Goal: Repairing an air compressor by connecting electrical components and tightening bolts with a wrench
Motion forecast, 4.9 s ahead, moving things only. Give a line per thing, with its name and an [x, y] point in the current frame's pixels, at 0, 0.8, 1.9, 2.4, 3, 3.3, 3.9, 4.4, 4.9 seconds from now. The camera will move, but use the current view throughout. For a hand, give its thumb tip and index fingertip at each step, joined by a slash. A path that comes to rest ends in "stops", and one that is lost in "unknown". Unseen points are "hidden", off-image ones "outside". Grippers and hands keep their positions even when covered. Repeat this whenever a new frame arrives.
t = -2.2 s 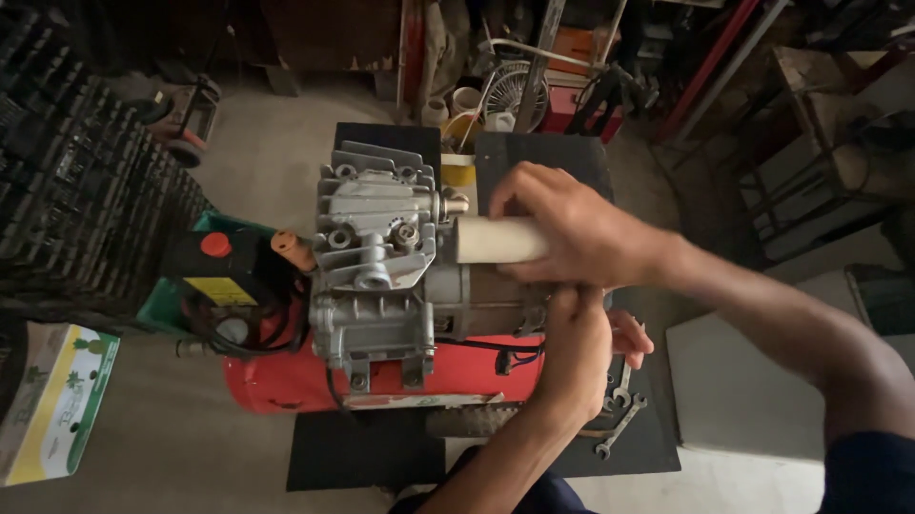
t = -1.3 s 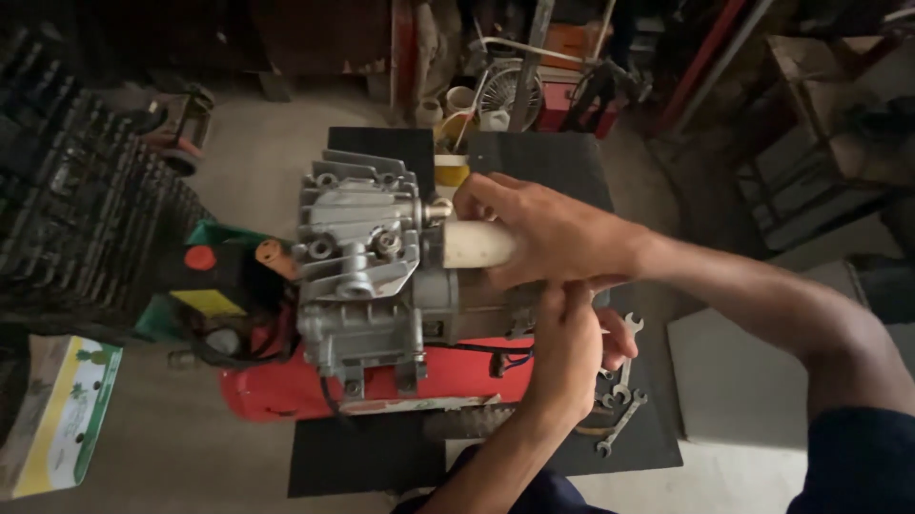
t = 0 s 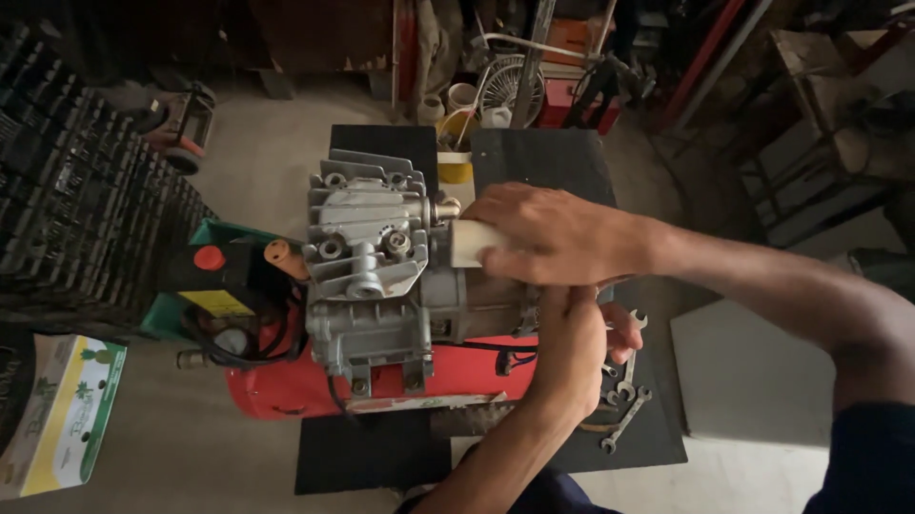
left hand: [587, 285]/[615, 263] [583, 272]/[609, 263] [618, 245]/[641, 240] [612, 250]/[627, 251] [584, 296]/[560, 278] [570, 283]/[564, 274] [603, 285]/[582, 272] [588, 296]/[586, 254] [602, 276]/[602, 277]
right hand: [483, 266]/[471, 224] [487, 267]/[465, 221] [536, 219]/[523, 191] [575, 267]/[558, 266] [554, 256]/[571, 243] [576, 263]/[568, 256] [566, 258]/[584, 245] [569, 255]/[589, 248] [581, 278]/[589, 267]

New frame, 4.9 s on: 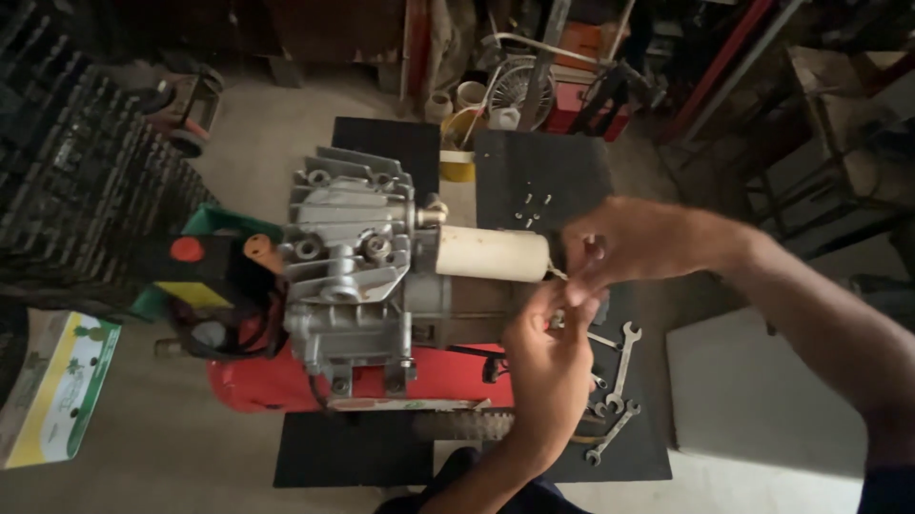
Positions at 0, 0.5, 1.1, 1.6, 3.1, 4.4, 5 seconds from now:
white cylindrical capacitor: [492, 254] [494, 256] [514, 266] [616, 220] [599, 181] [589, 175] [602, 167]
left hand: [591, 295]/[592, 296] [572, 294]/[599, 275] [583, 300]/[609, 302] [605, 351]/[570, 299] [696, 159]/[593, 112] [682, 161]/[604, 81] [654, 159]/[616, 53]
right hand: [571, 295]/[580, 284] [482, 263]/[477, 256] [466, 283]/[447, 252] [686, 151]/[619, 135] [614, 241]/[558, 207] [632, 208]/[573, 175] [637, 172]/[559, 233]

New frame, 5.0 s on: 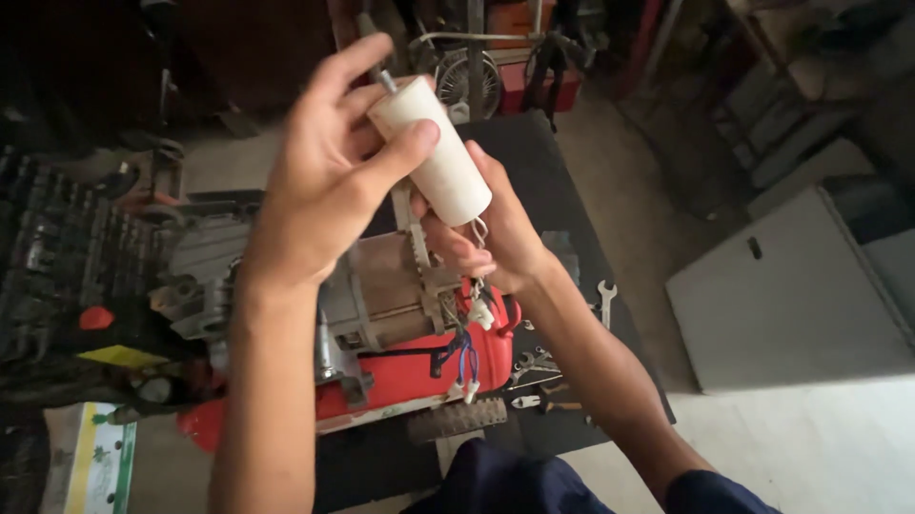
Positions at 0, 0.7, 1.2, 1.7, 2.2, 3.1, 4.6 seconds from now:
white cylindrical capacitor: [433, 151] [440, 151] [441, 151] [416, 157] [408, 156] [422, 151] [493, 288]
left hand: [436, 137]/[390, 47] [456, 130]/[418, 55] [455, 149]/[406, 38] [469, 131]/[375, 61] [471, 127]/[375, 75] [455, 126]/[421, 91] [430, 378]/[436, 382]
right hand: [472, 147]/[417, 222] [466, 150]/[422, 210] [478, 147]/[417, 188] [469, 154]/[406, 178] [458, 154]/[413, 199] [468, 141]/[430, 217] [481, 317]/[508, 281]

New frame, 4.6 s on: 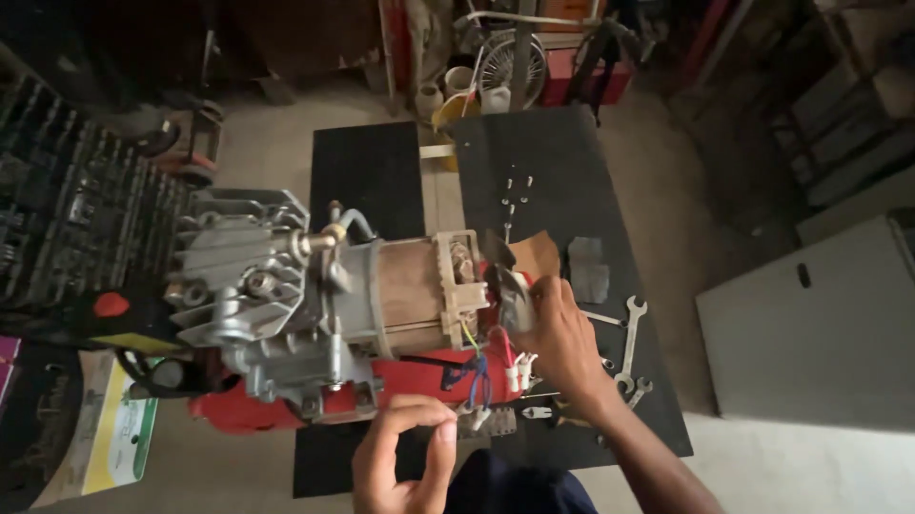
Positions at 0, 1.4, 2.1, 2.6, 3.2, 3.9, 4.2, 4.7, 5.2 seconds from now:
curved gray metal tube: [355, 220] [355, 220] hidden hidden [361, 244] [370, 207] [371, 212] [370, 244] [359, 236]
left hand: [445, 420]/[450, 422] [310, 306]/[227, 197] [319, 309]/[304, 203] [320, 306]/[301, 186] [319, 312]/[302, 210] [318, 306]/[306, 205] [319, 306]/[304, 206] [320, 308]/[305, 209] [205, 349]/[182, 187]
right hand: [504, 332]/[537, 298] [368, 252]/[336, 220] [354, 233]/[340, 238] [359, 237]/[341, 244] [369, 212]/[351, 231] [384, 219]/[353, 187] [396, 186]/[375, 178] [375, 227]/[359, 235] [370, 195]/[347, 172]

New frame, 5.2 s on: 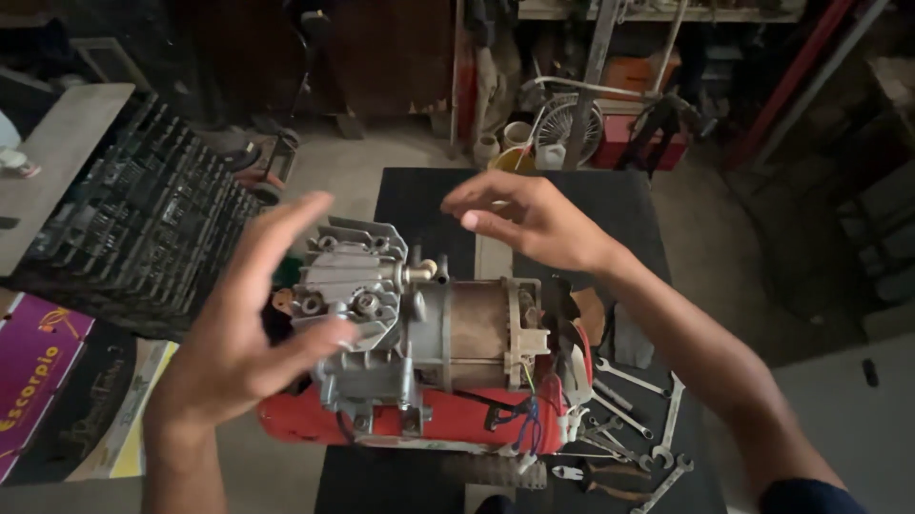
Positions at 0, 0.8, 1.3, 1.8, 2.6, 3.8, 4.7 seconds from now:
steel open-ended wrench: hidden hidden hidden hidden [530, 339] [392, 99] [424, 259]
left hand: [339, 331]/[325, 201] [235, 307]/[281, 241] unknown
right hand: [463, 226]/[444, 205] [394, 305]/[392, 263] [675, 453]/[675, 449] [577, 449]/[585, 441] [529, 372]/[533, 331] [405, 174]/[394, 167] [421, 238]/[436, 247]

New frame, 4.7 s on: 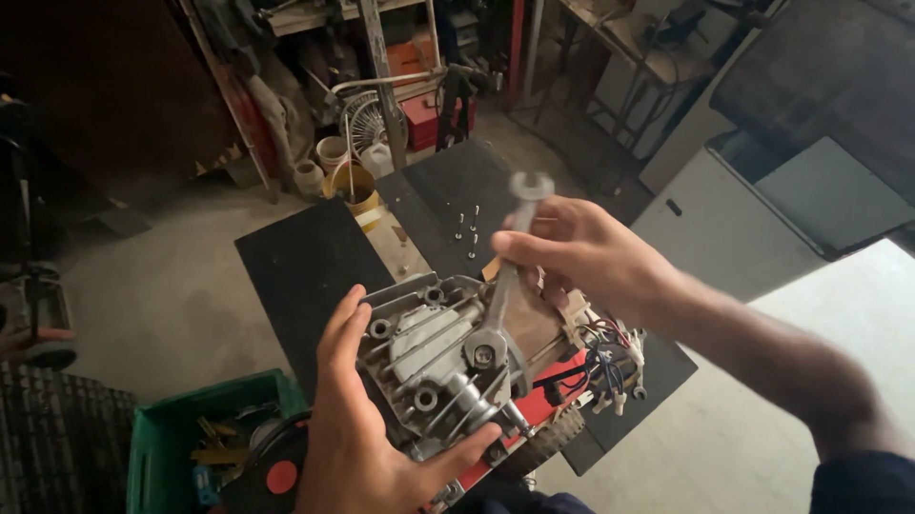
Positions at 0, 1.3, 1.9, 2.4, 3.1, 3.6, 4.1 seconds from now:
steel open-ended wrench: [509, 268] [635, 356] hidden hidden hidden hidden hidden
shiny double open-ended wrench: hidden hidden hidden [602, 319] [571, 309] [564, 313] [541, 295]
right hand: [504, 249]/[505, 253] [615, 353]/[632, 356] [575, 350]/[575, 344] [620, 337]/[605, 332] [547, 312]/[525, 319] [536, 313]/[511, 327] [517, 308]/[489, 316]

